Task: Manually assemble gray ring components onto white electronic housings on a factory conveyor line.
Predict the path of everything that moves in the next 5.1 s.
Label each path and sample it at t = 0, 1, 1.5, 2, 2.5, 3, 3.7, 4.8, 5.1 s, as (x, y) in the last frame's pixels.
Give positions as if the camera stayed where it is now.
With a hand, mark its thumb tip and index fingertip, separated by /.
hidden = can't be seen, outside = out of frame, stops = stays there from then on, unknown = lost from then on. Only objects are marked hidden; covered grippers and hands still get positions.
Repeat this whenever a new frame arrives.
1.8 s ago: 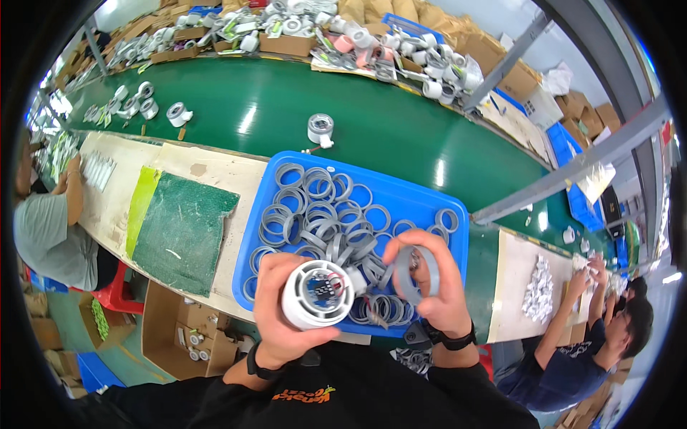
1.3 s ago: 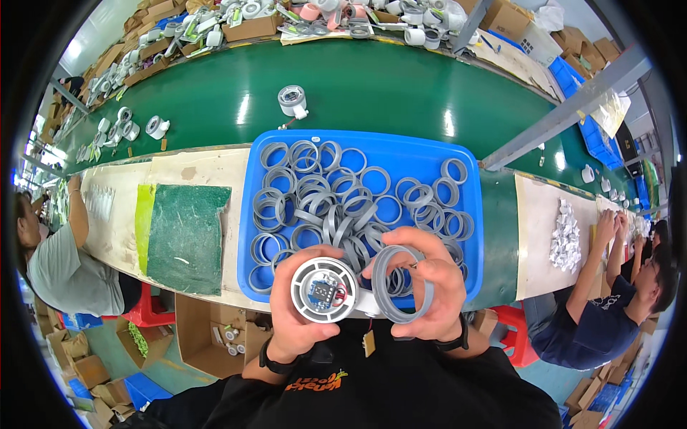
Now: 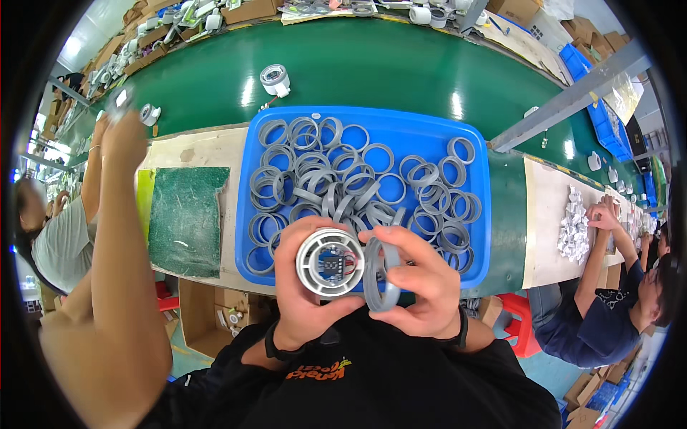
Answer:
white electronic housing: (330, 263) (592, 400) (614, 364) (431, 61) (454, 67) stops
gray plastic ring: (381, 275) hidden (633, 362) (433, 56) (454, 60) stops
white electronic housing: (531, 112) (531, 112) (531, 112) (531, 112) (531, 112) (531, 112) (511, 106) (335, 251) (363, 273)
gray plastic ring: hidden hidden hidden hidden hidden hidden hidden (433, 259) (463, 277)
left hand: (367, 297)/(317, 225) (378, 328)/(367, 260) (321, 229)/(353, 221) (312, 237)/(302, 211) (352, 264)/(355, 246) (368, 274)/(371, 259) (354, 270)/(358, 258) (345, 268)/(286, 196) (365, 305)/(316, 216)
right hand: (365, 311)/(377, 271) (370, 316)/(360, 251) (342, 267)/(342, 242) (397, 84)/(395, 59) (390, 189)/(379, 182) (411, 243)/(408, 233) (477, 86)/(484, 77) (378, 297)/(365, 201) (408, 328)/(420, 217)

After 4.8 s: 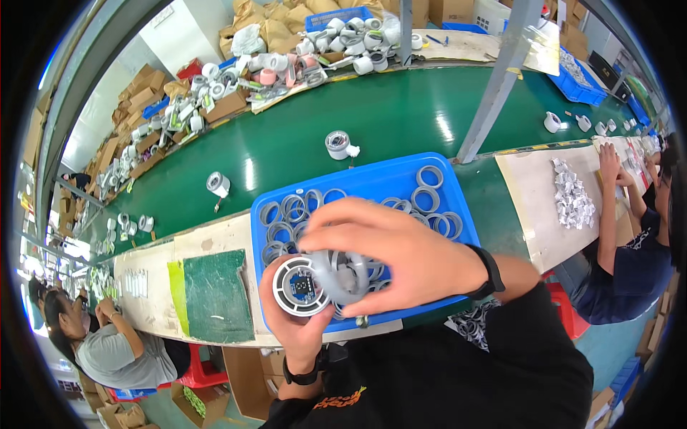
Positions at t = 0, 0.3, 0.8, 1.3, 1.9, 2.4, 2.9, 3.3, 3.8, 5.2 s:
white electronic housing: (302, 286) (320, 299) (324, 298) (324, 298) (327, 284) (356, 300) (355, 123) (331, 142) stops
gray plastic ring: (341, 275) (373, 280) (375, 293) (370, 293) (334, 277) (366, 296) (351, 115) (366, 131) stops
left hand: (334, 303)/(280, 261) (347, 325)/(301, 270) (351, 325)/(310, 265) (347, 325)/(308, 267) (344, 285)/(319, 259) (373, 310)/(357, 273) (291, 299)/(255, 273) (344, 317)/(329, 294) (354, 312)/(352, 303) (337, 335)/(329, 325)
right hand: (348, 315)/(309, 251) (381, 335)/(359, 251) (376, 339)/(379, 283) (374, 337)/(378, 280) (347, 303)/(332, 273) (344, 275)/(336, 255) (358, 125)/(360, 108) (384, 153)/(371, 131) (414, 333)/(406, 325) (313, 275)/(306, 270)

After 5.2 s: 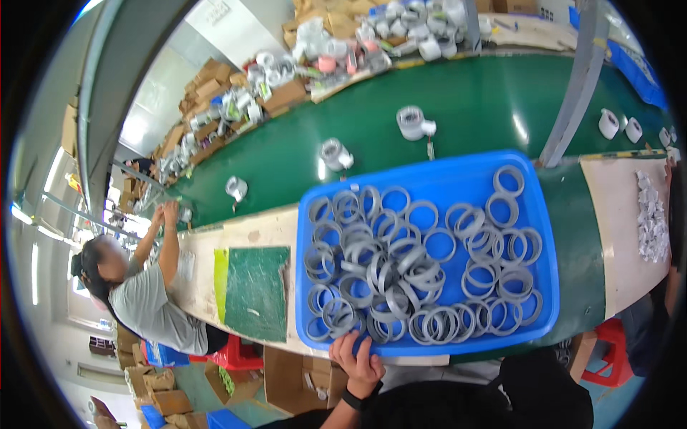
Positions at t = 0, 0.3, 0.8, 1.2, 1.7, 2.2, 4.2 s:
left hand: (372, 353)/(367, 339) (372, 358)/(359, 338) (378, 356)/(367, 335) (314, 378)/(290, 354) (290, 220)/(297, 206) (294, 222)/(296, 207) (320, 235)/(323, 222)
right hand: (362, 279)/(356, 272) (408, 357)/(404, 352) (426, 332)/(420, 325) (420, 414)/(407, 410) (519, 173)/(504, 158) (532, 176)/(520, 168) (537, 176)/(530, 172)

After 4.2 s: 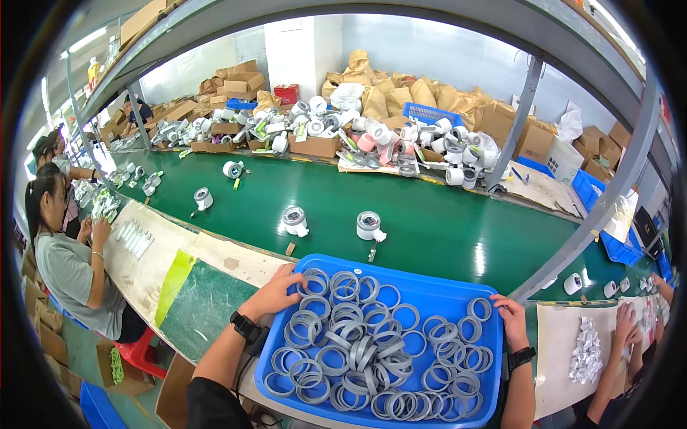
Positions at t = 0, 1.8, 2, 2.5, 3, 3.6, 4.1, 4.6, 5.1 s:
left hand: (299, 298)/(308, 288) (304, 295)/(306, 286) (303, 298)/(307, 288) (302, 295)/(307, 278) (301, 294)/(308, 274) (305, 294)/(311, 271) (304, 294)/(310, 270) (303, 294)/(308, 278) (304, 295)/(307, 284)

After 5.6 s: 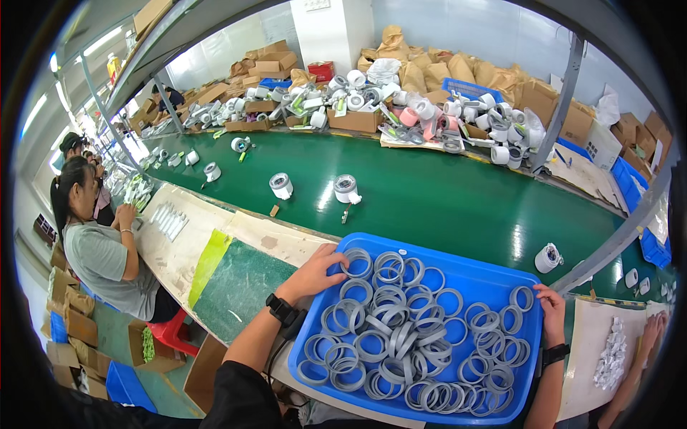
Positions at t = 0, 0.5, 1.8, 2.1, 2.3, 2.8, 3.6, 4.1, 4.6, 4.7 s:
gray plastic ring: (356, 263) (356, 261) (357, 263) (357, 262) (356, 262) (358, 262) (349, 256) (346, 254) (345, 258) (343, 252)
left hand: (344, 279)/(349, 269) (344, 279)/(350, 268) (342, 280)/(351, 267) (343, 280)/(353, 267) (344, 280)/(349, 270) (343, 280)/(352, 268) (345, 282)/(344, 267) (340, 277)/(341, 265) (336, 279)/(340, 264) (333, 276)/(336, 259)

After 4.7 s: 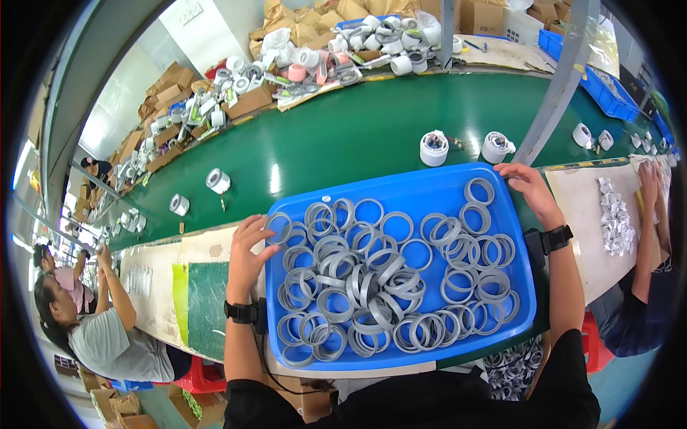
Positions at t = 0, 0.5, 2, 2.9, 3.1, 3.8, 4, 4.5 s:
white electronic housing: (434, 148) (434, 148) (408, 157) (318, 264) (332, 266) (333, 268) (337, 266) (373, 290)
gray plastic ring: (277, 227) (285, 250) hidden (385, 291) (404, 304) (403, 299) (396, 289) (384, 296)
left hand: (279, 254)/(274, 238) (289, 277)/(291, 272) (282, 220)/(286, 207) (339, 326)/(312, 216) (352, 329)/(328, 218) (331, 321)/(327, 215) (351, 316)/(330, 221) (373, 309)/(377, 262)
right hand: (510, 185)/(502, 177) (463, 259)/(444, 219) (421, 157)/(395, 156) (387, 355)/(370, 251) (377, 367)/(395, 265) (373, 348)/(408, 271) (368, 335)/(390, 271) (370, 292)/(370, 233)

